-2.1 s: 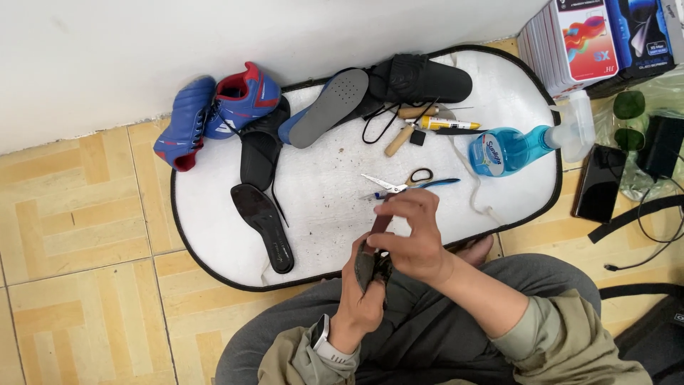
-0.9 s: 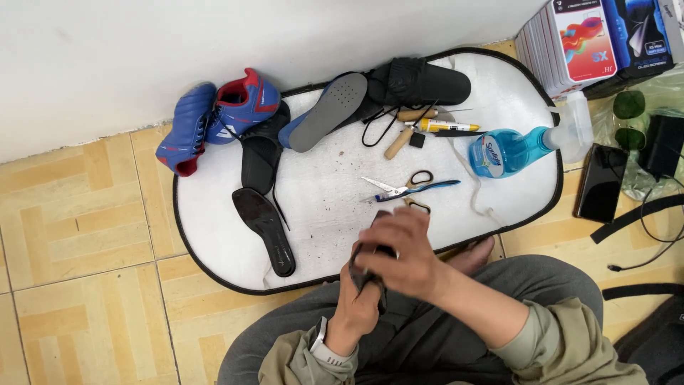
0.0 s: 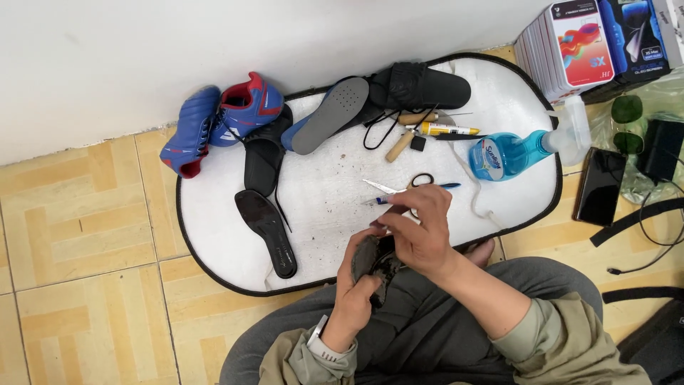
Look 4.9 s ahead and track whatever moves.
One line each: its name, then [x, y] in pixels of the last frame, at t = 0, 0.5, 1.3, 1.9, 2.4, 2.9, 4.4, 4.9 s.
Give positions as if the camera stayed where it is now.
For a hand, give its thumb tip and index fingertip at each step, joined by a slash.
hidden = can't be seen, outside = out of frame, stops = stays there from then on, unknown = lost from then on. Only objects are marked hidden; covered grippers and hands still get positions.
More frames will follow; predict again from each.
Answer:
folded reddish-brown sandpaper: [389, 216] [376, 242] [384, 227] [379, 235] [378, 236] hidden hidden [381, 228]
left hand: [375, 286]/[382, 230] [375, 269]/[372, 224] [375, 281]/[373, 227] [373, 283]/[373, 228] [376, 281]/[374, 228] [370, 275]/[365, 224] [372, 272]/[369, 225] [379, 282]/[378, 227]
right hand: [383, 219]/[382, 220] [361, 264]/[359, 265] [370, 247]/[370, 247] [364, 250]/[366, 254] [371, 246]/[370, 251] [372, 249]/[358, 247] [358, 260]/[354, 265] [377, 227]/[378, 228]

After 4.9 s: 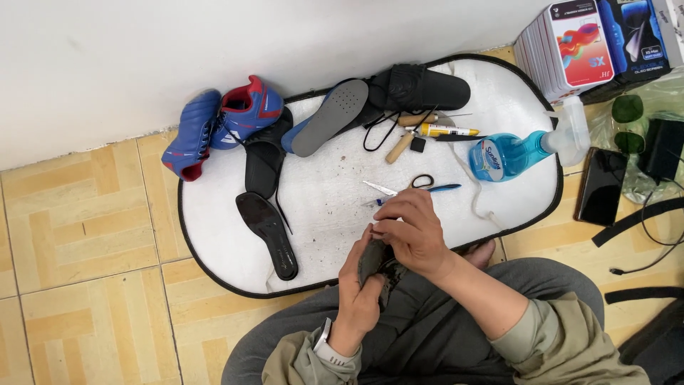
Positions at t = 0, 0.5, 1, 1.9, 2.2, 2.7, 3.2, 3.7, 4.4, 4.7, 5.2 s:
folded reddish-brown sandpaper: [381, 229] [384, 215] [354, 277] [366, 269] [369, 267] [383, 233] [370, 275] [365, 268] [376, 250] [377, 249] [362, 283]
left hand: [378, 282]/[377, 228] [362, 275]/[360, 227] [371, 268]/[369, 231] [382, 274]/[380, 236] [376, 275]/[374, 234] [374, 283]/[372, 233] [383, 275]/[376, 238] [377, 286]/[379, 235] [378, 288]/[377, 234] [379, 288]/[379, 235] [381, 275]/[375, 236]
right hand: [376, 228]/[377, 228] [385, 222]/[378, 199] [356, 267]/[348, 269] [363, 280]/[355, 283] [364, 280]/[359, 283] [381, 245]/[374, 242] [364, 276]/[360, 287] [371, 259]/[365, 257] [386, 240]/[379, 243] [387, 237]/[381, 243] [363, 280]/[357, 283]

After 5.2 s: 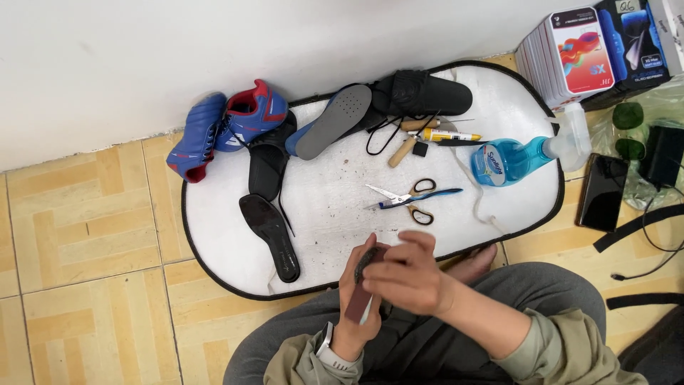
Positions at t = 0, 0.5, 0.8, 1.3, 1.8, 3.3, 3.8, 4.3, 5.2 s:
worn black slide sandal: [377, 287] [378, 286] [378, 285] [384, 281] [378, 286] [396, 302] [391, 303] stops
folded reddish-brown sandpaper: [364, 287] [366, 285] [365, 287] [377, 257] [366, 284] [377, 247] [395, 213] [392, 251] hidden
left hand: [383, 279]/[378, 240] [385, 284]/[381, 238] [383, 281]/[380, 237] [380, 291]/[378, 238] [385, 279]/[380, 237] [381, 291]/[391, 276] [367, 287]/[389, 243] [342, 249]/[376, 243] [350, 263]/[376, 251]
right hand: [366, 284]/[360, 287] [368, 279]/[362, 283] [367, 282]/[362, 289] [385, 248]/[376, 251] [365, 280]/[362, 284] [401, 235]/[387, 241] [403, 222]/[401, 213] [399, 263]/[390, 258] [401, 210]/[399, 203]

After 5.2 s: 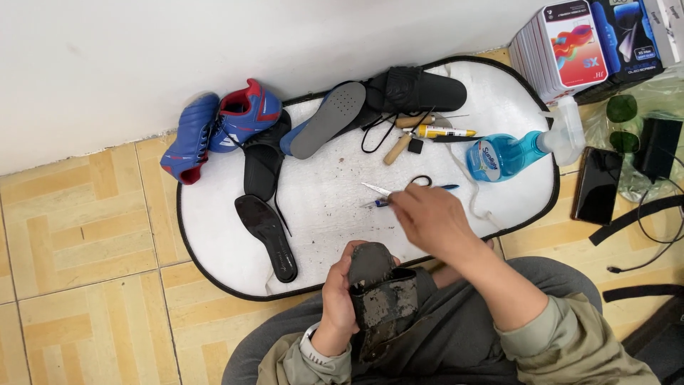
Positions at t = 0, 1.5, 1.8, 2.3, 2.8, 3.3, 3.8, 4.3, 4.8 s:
worn black slide sandal: [385, 298] [343, 274] [348, 278] [357, 283] [356, 287] [353, 281] [354, 280] stops
wooden-handled needle awl: [422, 121] [423, 121] [424, 124] [412, 213] [373, 263] [375, 258] [375, 259] [370, 258] [371, 253]
left hand: [347, 259]/[372, 247] [300, 251]/[321, 230] [308, 248]/[334, 231] [313, 250]/[344, 234] [314, 259]/[351, 232] [313, 258]/[352, 240] [312, 260]/[351, 235] [312, 262]/[347, 233] [321, 262]/[351, 230]
right hand: [397, 205]/[395, 198] [417, 119]/[416, 117] [417, 120]/[415, 113] [422, 233]/[433, 218] [384, 280]/[372, 260] [389, 274]/[375, 260] [385, 275]/[371, 256] [378, 276]/[367, 258] [377, 270]/[366, 252]

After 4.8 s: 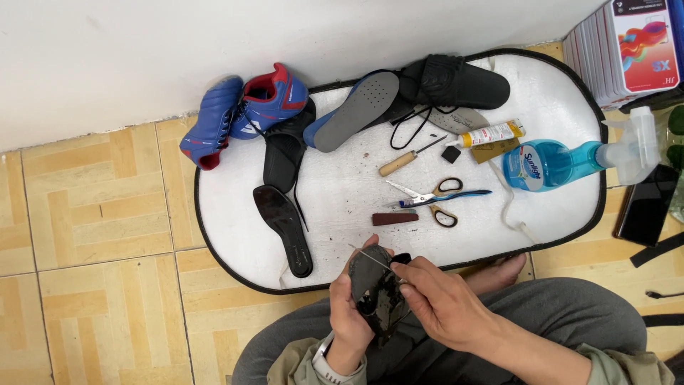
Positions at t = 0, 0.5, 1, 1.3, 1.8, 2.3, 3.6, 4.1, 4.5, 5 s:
worn black slide sandal: [378, 292] [382, 292] [382, 293] [383, 293] [383, 293] [383, 293] [392, 294] stops
wooden-handled needle awl: [402, 278] [401, 289] [400, 291] [400, 290] [402, 291] [401, 291] [415, 285] stops
left hand: [342, 274]/[377, 240] [351, 273]/[382, 237] [348, 276]/[378, 238] [349, 277]/[379, 240] [347, 274]/[374, 238] [345, 274]/[374, 239] [362, 277]/[389, 239] stops
right hand: [404, 289]/[393, 269] [401, 302]/[382, 271] [407, 309]/[377, 275] [405, 307]/[375, 276] [405, 309]/[379, 277] [404, 306]/[376, 278] [405, 289]/[392, 263] [403, 289]/[389, 272] stops

